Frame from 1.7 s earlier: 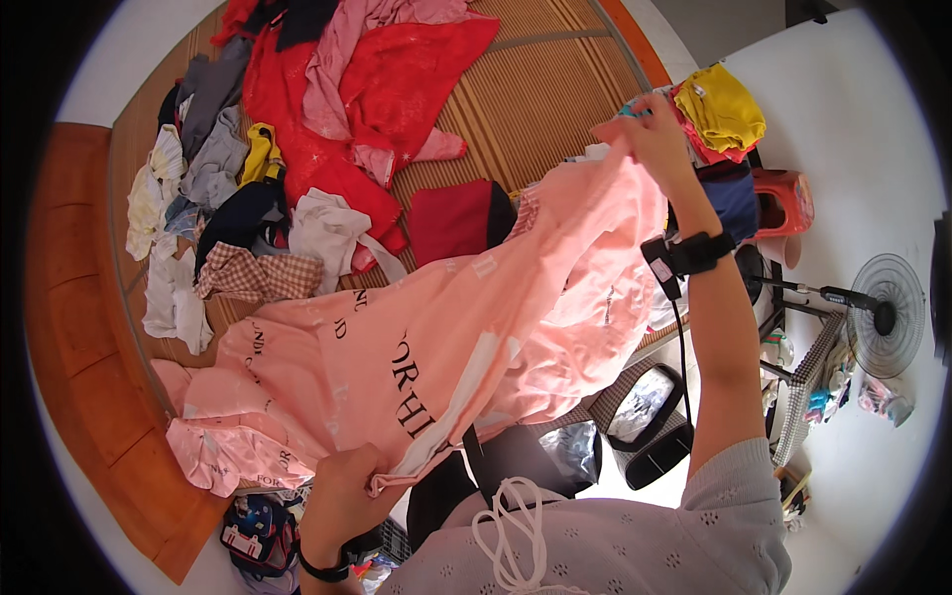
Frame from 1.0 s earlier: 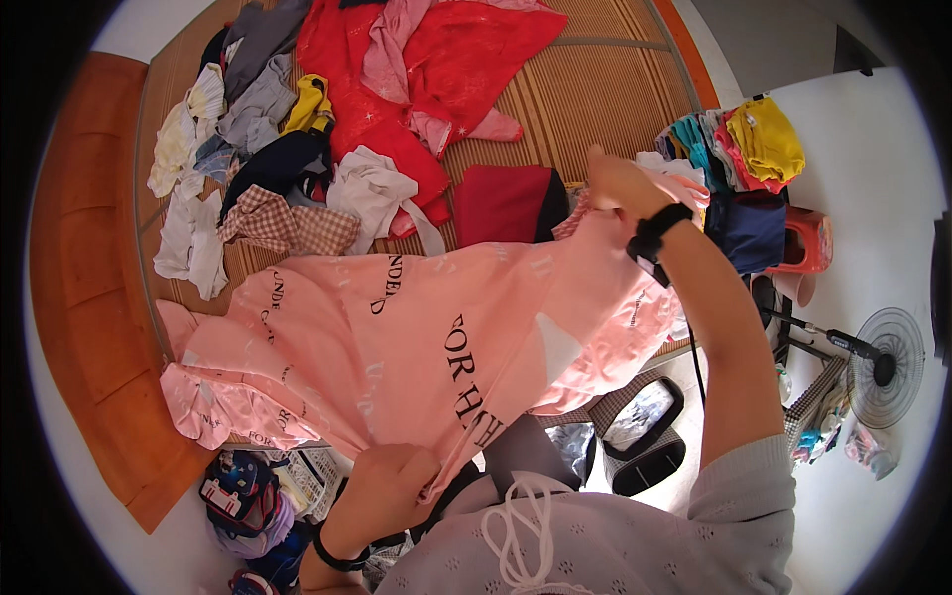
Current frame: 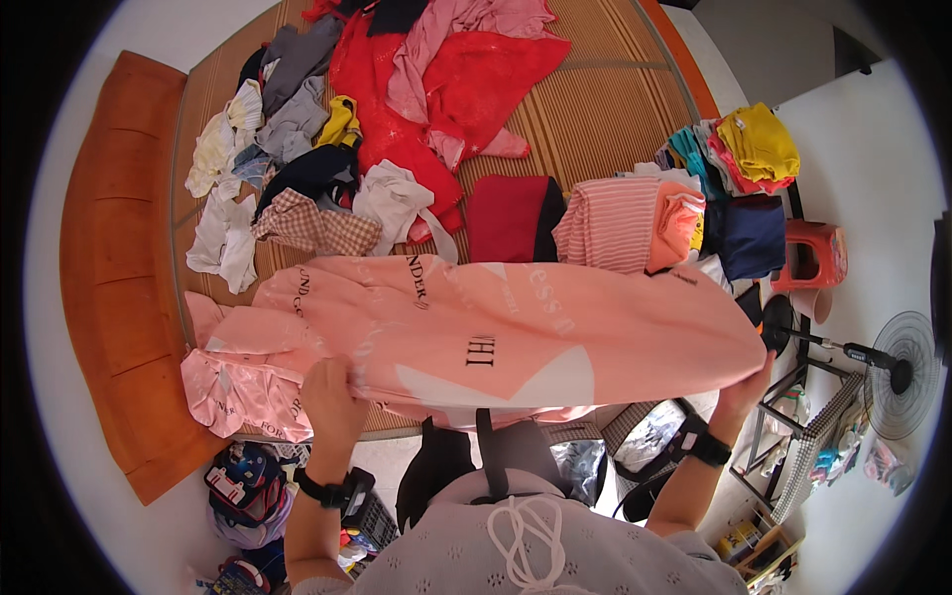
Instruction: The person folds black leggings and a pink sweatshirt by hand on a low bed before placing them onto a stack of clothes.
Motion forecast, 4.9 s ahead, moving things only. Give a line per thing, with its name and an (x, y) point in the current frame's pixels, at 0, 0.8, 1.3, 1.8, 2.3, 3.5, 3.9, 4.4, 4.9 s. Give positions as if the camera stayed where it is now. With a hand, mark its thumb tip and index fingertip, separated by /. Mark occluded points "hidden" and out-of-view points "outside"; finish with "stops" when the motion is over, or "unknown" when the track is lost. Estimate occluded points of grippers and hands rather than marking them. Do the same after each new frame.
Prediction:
pink printed bedsheet: (461, 335) (417, 232) (417, 232) (325, 302) (293, 313) (287, 306) (281, 301) (320, 295) (268, 316)
left hand: (357, 388)/(351, 379) (496, 177)/(479, 150) (359, 494)/(347, 498) (325, 402)/(306, 407) (205, 457)/(193, 444) (272, 381)/(281, 373) (229, 362)/(238, 361) (271, 407)/(272, 412) (277, 420)/(250, 394)
right hand: (771, 354)/(751, 333) (590, 165)/(607, 131) (431, 282)/(420, 257) (364, 414)/(357, 401) (245, 390)/(246, 371) (184, 361)/(179, 353) (164, 358)/(172, 343) (328, 375)/(339, 373) (253, 371)/(253, 364)

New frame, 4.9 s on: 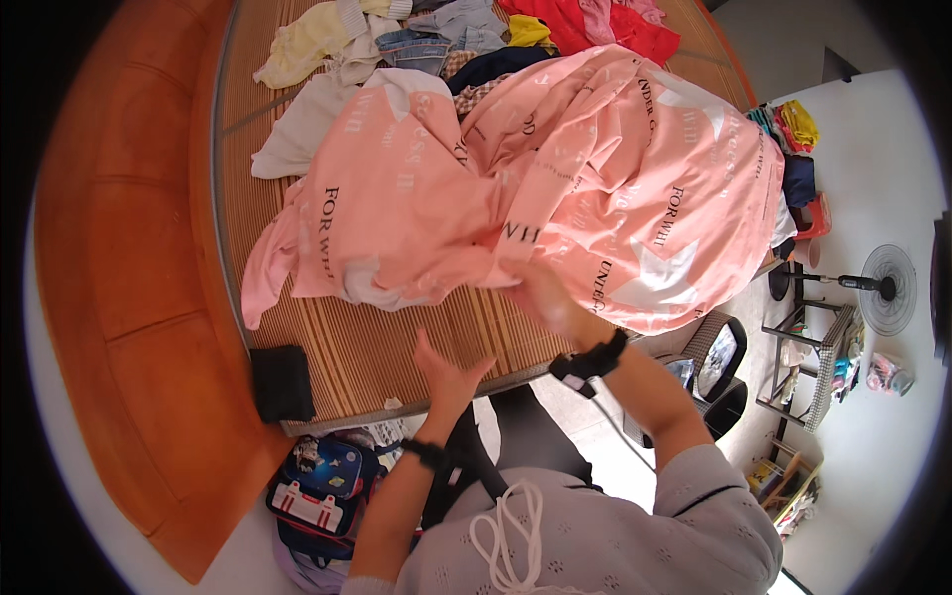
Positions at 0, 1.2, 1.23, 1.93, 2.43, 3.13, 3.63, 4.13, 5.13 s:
pink printed bedsheet: (521, 186) (594, 308) (628, 246) (589, 211) (643, 222) (736, 218) (563, 344) (372, 284) (317, 246)
left hand: (488, 351)/(423, 325) (498, 573)/outside (631, 499)/(697, 490) (504, 276)/(441, 248) (606, 321)/(566, 252) (527, 569)/(511, 496) (519, 510)/(517, 504) (394, 345)/(405, 341) (187, 295)/(190, 277)
right hand: (504, 258)/(487, 254) (818, 196)/(870, 126) (786, 261)/(896, 164) unknown

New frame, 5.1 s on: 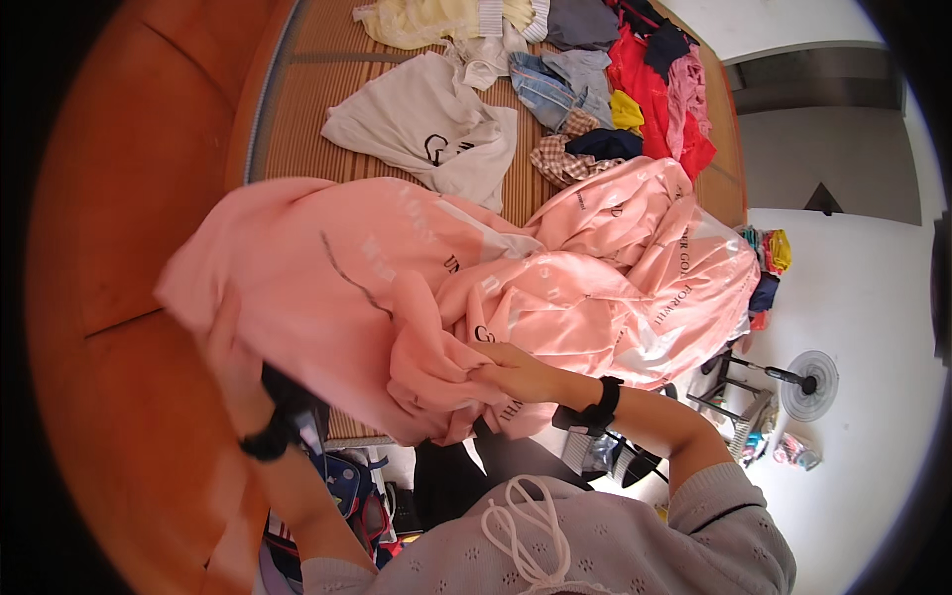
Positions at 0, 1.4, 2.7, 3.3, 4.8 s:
pink printed bedsheet: (476, 290) (706, 480) (622, 468) (672, 505) (618, 546)
right hand: (469, 374)/(454, 373) outside/(621, 586) (598, 461)/(614, 468) (574, 544)/(567, 537) (726, 556)/(722, 572)

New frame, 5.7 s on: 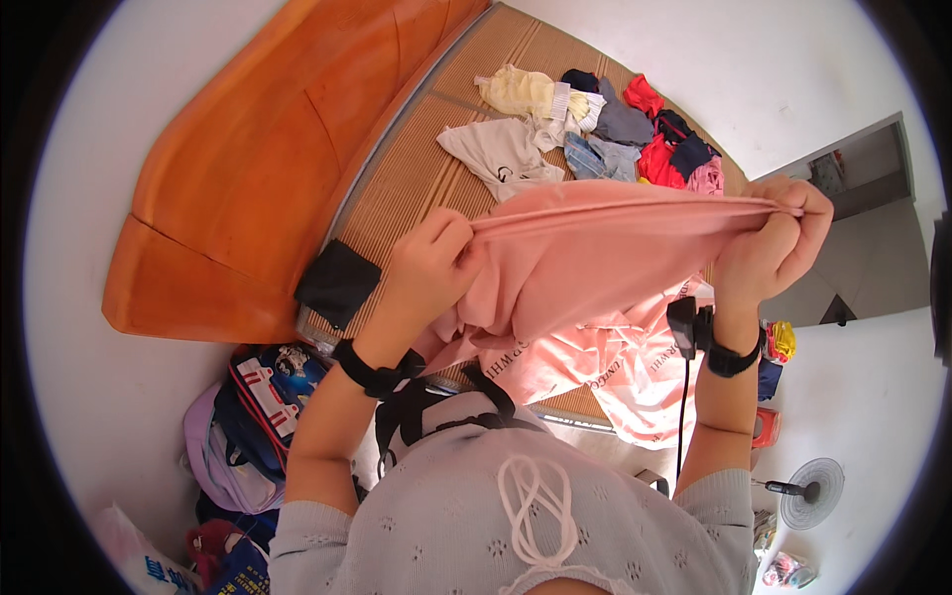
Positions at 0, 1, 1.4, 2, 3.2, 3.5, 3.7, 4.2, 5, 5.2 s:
pink printed bedsheet: (588, 275) (587, 278) (570, 289) (504, 308) (543, 276) (538, 275) (545, 279) (559, 276) (568, 294) (561, 279)
left hand: (473, 239)/(466, 239) (447, 239)/(450, 234) (496, 317)/(502, 310) (438, 264)/(437, 255) (560, 308)/(562, 278) (603, 340)/(595, 322) (575, 381)/(562, 364) (506, 338)/(499, 339) (518, 318)/(511, 315) (463, 213)/(456, 219)
right hand: (786, 206)/(785, 188) (771, 188)/(759, 181) (650, 182)/(637, 175) (529, 227)/(546, 247) (585, 223)/(600, 229) (594, 200)/(615, 211) (616, 180)/(633, 191) (649, 205)/(656, 208) (637, 355)/(656, 323) (672, 232)/(676, 222)

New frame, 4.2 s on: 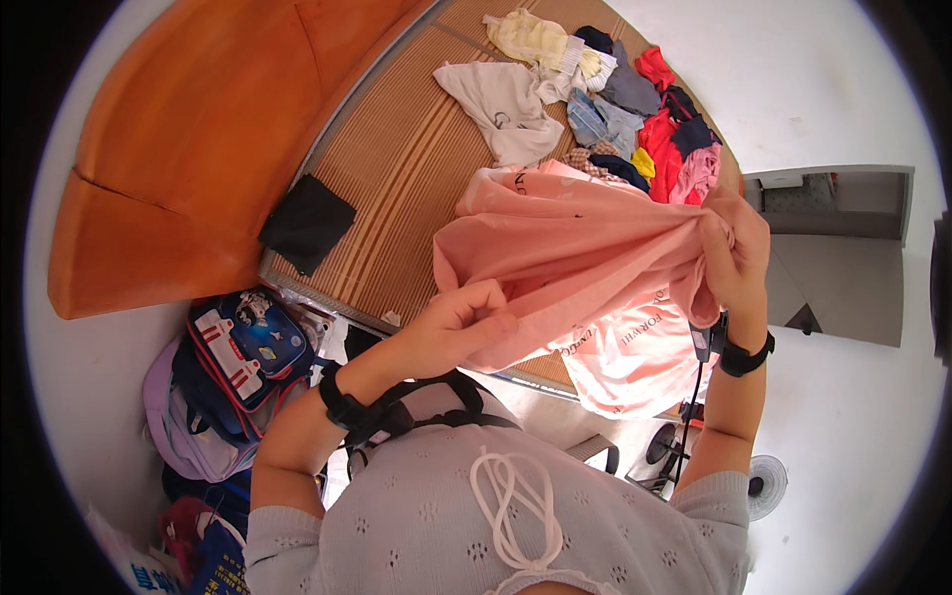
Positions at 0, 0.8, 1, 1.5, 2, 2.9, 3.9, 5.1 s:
pink printed bedsheet: (588, 268) (590, 287) (592, 274) (639, 271) (640, 301) (575, 347) (663, 279) (784, 479)
left hand: (512, 325)/(503, 324) (520, 296)/(513, 292) (482, 173)/(474, 179) (502, 172)/(482, 172) (515, 240)/(517, 227) (568, 262)/(557, 240) (441, 334)/(424, 327) unknown
right hand: (702, 213)/(707, 218) (663, 375)/(692, 348) (718, 248)/(723, 238) (787, 212)/(771, 202) (788, 248)/(764, 235) (585, 306)/(602, 296) (831, 204)/(814, 220) (840, 100)/(836, 110)

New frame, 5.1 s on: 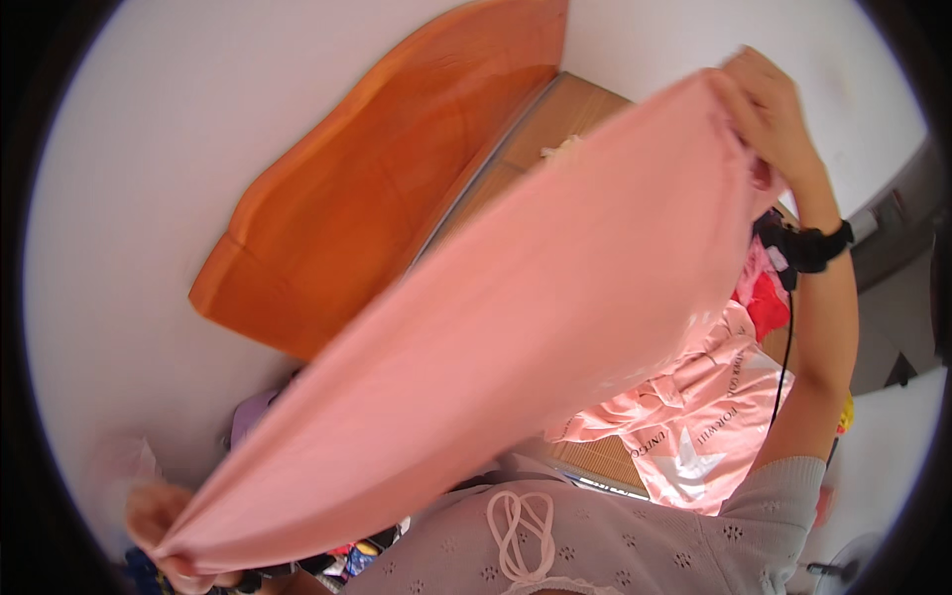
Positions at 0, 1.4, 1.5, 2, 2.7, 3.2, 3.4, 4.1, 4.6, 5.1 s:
pink printed bedsheet: (543, 320) (487, 274) (506, 284) (466, 215) (558, 263) (529, 264) (524, 267) (520, 264) (505, 258) (497, 258)
left hand: (158, 525)/(161, 507) (392, 299)/(377, 281) (395, 313)/(391, 309) (394, 311)/(388, 307) (418, 229)/(419, 211) (410, 225)/(412, 224) (403, 228)/(406, 228) (393, 228)/(404, 223) (388, 231)/(400, 226) (398, 228)/(419, 221)
right hand: (714, 76)/(727, 89) (363, 266)/(374, 277) (394, 239)/(399, 260) (472, 114)/(474, 134) (410, 172)/(427, 179) (527, 282)/(534, 263) (530, 291)/(532, 284) (528, 274)/(527, 271) (523, 267)/(525, 270) (514, 263)/(515, 262)

